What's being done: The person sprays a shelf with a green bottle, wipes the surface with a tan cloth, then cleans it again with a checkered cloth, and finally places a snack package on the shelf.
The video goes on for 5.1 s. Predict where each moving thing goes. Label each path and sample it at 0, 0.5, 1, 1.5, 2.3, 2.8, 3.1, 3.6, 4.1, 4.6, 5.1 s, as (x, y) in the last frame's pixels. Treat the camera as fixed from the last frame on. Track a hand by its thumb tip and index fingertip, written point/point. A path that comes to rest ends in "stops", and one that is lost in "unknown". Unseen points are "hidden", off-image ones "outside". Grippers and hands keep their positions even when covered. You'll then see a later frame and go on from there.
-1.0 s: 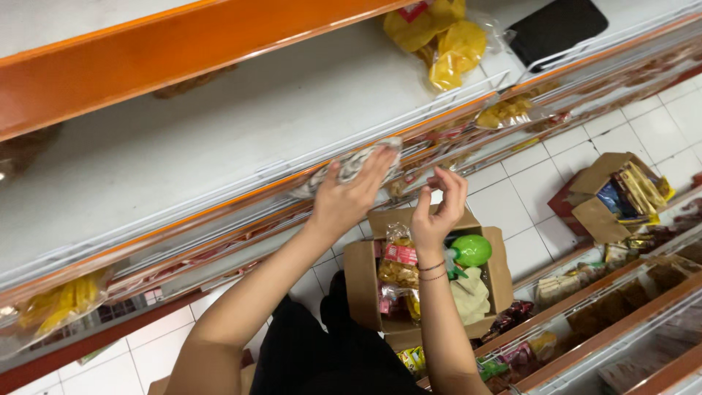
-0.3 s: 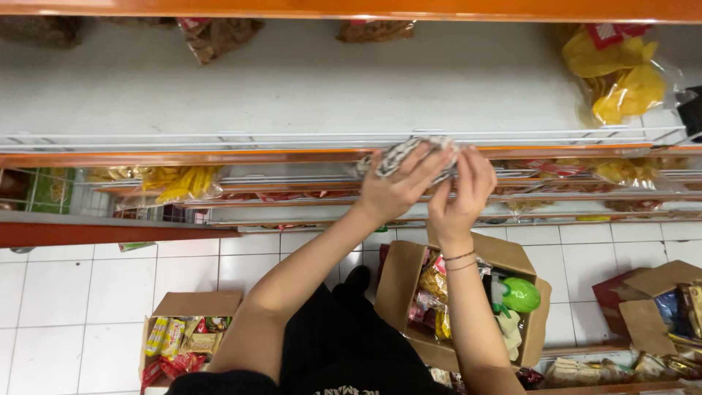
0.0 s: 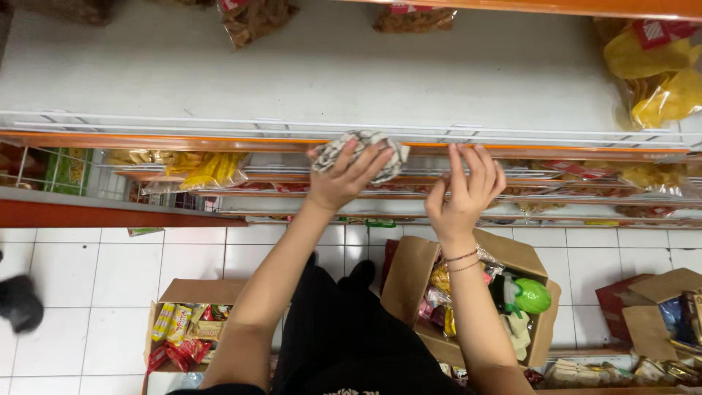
checkered cloth: (360, 156) (311, 152) (383, 163) (518, 218) (499, 349) (488, 338) (488, 335) (468, 326) stops
clear bag of yellow chips with red label: (442, 274) (442, 274) (442, 274) (442, 274) (471, 284) (483, 292) (499, 281) (529, 301) (507, 263) (456, 255) (395, 229)
left hand: (380, 168)/(391, 150) (322, 171)/(328, 148) (406, 172)/(414, 152) (529, 238)/(536, 212) (466, 294)/(458, 264) (481, 297)/(479, 282) (492, 289)/(490, 268) (520, 306)/(524, 280) (503, 232)/(502, 237) (457, 214)/(456, 211) (375, 257)/(371, 206)
right hand: (447, 178)/(451, 147) (401, 189)/(397, 164) (424, 194)/(428, 168) (519, 258)/(549, 238) (501, 360)/(517, 368) (490, 348)/(507, 357) (486, 349)/(512, 355) (508, 316)/(536, 305) (476, 286)/(507, 261) (436, 277)/(452, 248) (388, 250)/(402, 228)

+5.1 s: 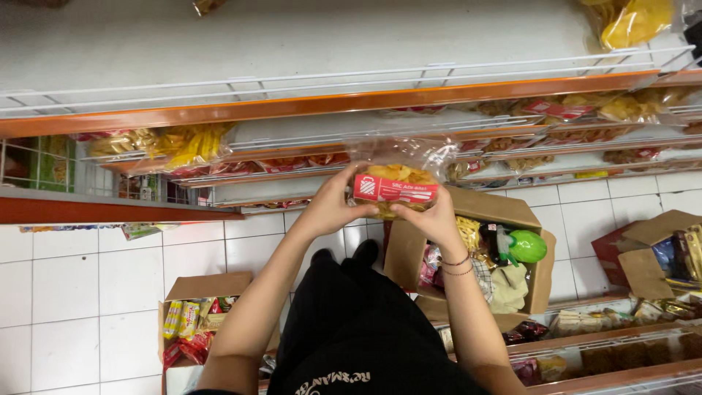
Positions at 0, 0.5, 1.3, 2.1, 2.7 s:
clear bag of yellow chips with red label: (397, 182) (360, 164) (419, 132) (429, 125) (433, 121)
left hand: (379, 212)/(369, 160) (339, 186)/(332, 158) (389, 140)/(389, 125) (392, 130)/(397, 113) (404, 128)/(399, 123)
right hand: (392, 206)/(404, 181) (376, 183)/(382, 166) (426, 144)/(446, 120) (448, 130)/(463, 112) (436, 133)/(459, 122)

